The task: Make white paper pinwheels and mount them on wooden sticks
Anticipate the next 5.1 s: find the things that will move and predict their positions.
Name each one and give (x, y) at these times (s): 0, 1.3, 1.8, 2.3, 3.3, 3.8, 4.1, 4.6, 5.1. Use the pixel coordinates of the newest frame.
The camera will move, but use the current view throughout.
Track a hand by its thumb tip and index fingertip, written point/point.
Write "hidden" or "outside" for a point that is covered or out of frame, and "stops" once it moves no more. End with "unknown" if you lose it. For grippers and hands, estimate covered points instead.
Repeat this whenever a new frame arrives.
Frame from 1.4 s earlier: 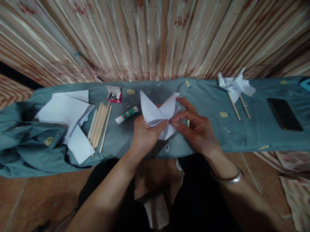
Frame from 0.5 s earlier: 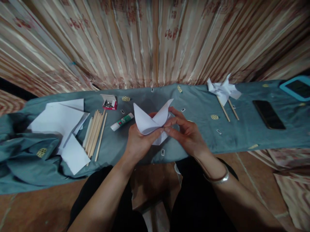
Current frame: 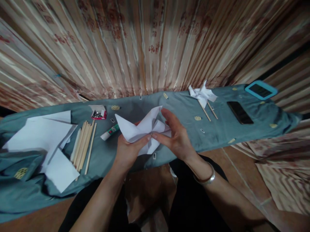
white paper pinwheel: (145, 131) (150, 143) (151, 144) (150, 145) (146, 146) stops
left hand: (152, 135)/(144, 126) (155, 148)/(150, 139) (154, 147)/(149, 143) (153, 149)/(148, 148) (148, 148)/(144, 147) stops
right hand: (151, 135)/(160, 111) (156, 150)/(158, 146) (154, 150)/(156, 146) (152, 152)/(154, 148) (146, 152)/(149, 146) (147, 151)/(151, 146) stops

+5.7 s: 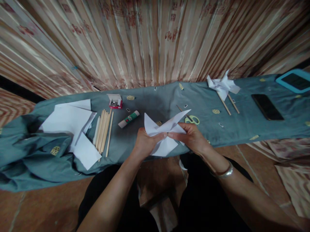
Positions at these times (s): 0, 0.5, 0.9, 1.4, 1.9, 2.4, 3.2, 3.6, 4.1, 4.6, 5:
white paper pinwheel: (165, 133) (165, 132) (165, 133) (166, 129) (165, 130) (164, 132) (162, 130) (164, 127) (164, 126) (164, 128) (168, 138)
wooden stick: (110, 134) (110, 134) (110, 134) (110, 134) (110, 134) (110, 134) (110, 134) (110, 134) (109, 134) (122, 129) (154, 132)
left hand: (168, 134)/(162, 135) (167, 134)/(162, 133) (168, 135)/(164, 132) (167, 134)/(164, 131) (167, 134)/(164, 133) (166, 136)/(163, 135) (154, 133)/(153, 129) (116, 124)/(117, 120) (110, 126)/(112, 122) (126, 123)/(125, 120) (159, 129)/(158, 127)
right hand: (167, 136)/(168, 134) (167, 137)/(168, 134) (168, 137)/(167, 134) (168, 132)/(168, 131) (168, 133)/(167, 131) (166, 135)/(166, 132) (165, 132)/(166, 131) (166, 129)/(167, 129) (166, 129)/(167, 128) (167, 132)/(167, 131) (171, 138)/(168, 138)

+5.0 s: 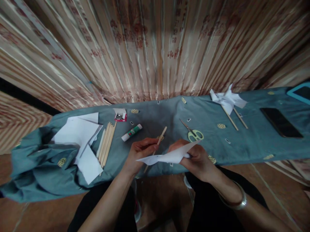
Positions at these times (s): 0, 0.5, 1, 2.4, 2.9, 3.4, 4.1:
white paper pinwheel: (170, 156) (178, 154) (188, 153) (191, 157) (184, 146) (179, 143) (161, 157)
wooden stick: (155, 149) (166, 151) (174, 150) (176, 155) (170, 162) (171, 177) (168, 202)
left hand: (160, 146)/(160, 143) (173, 150)/(172, 148) (176, 152)/(175, 152) (180, 157)/(178, 156) (180, 156)/(178, 157) (182, 162)/(178, 161) (169, 176)/(165, 173)
right hand: (172, 156)/(169, 157) (184, 153)/(178, 155) (194, 150)/(188, 148) (196, 154)/(191, 151) (188, 146)/(187, 145) (182, 145)/(179, 141) (163, 159)/(164, 155)

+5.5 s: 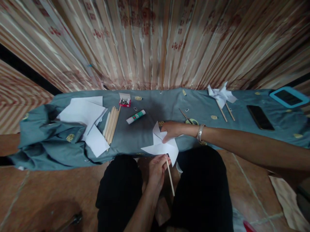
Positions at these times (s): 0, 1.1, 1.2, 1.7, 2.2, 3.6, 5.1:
wooden stick: (169, 170) (169, 170) (169, 170) (170, 170) (172, 169) (172, 167) (161, 168)
left hand: (170, 155)/(167, 155) (171, 160)/(169, 158) (172, 161)/(169, 158) (172, 161)/(169, 157) (174, 164)/(172, 158) (174, 164)/(174, 162) (164, 168)/(164, 162)

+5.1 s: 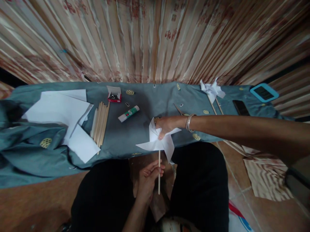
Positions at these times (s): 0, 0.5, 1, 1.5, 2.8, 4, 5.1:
white paper pinwheel: (159, 139) (159, 139) (159, 140) (159, 140) (167, 88) (174, 91) (175, 92)
wooden stick: (159, 168) (161, 167) (167, 164) (168, 166) (175, 119) (174, 116) (174, 116)
left hand: (163, 167)/(162, 161) (166, 167)/(163, 161) (171, 165)/(168, 160) (173, 166)/(170, 161) (183, 122)/(173, 117) (179, 120)/(174, 116) (179, 120)/(174, 116)
right hand: (160, 140)/(159, 133) (161, 140)/(159, 135) (160, 140)/(158, 134) (161, 140)/(160, 134) (191, 99)/(184, 101) (182, 105)/(179, 112) (193, 101)/(191, 103)

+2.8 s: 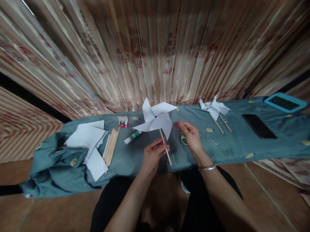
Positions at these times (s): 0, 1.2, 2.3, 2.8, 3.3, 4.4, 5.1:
white paper pinwheel: (155, 117) (166, 116) (167, 117) (164, 116) (165, 116) (169, 119) (166, 117)
wooden stick: (164, 142) (169, 138) (169, 138) (168, 137) (168, 138) (170, 141) (168, 138)
right hand: (179, 123)/(176, 124) (172, 128)/(173, 134) (183, 124)/(184, 125) (176, 128)/(176, 133) (170, 133)/(173, 138) (186, 122)/(186, 123) (179, 127)/(180, 131)

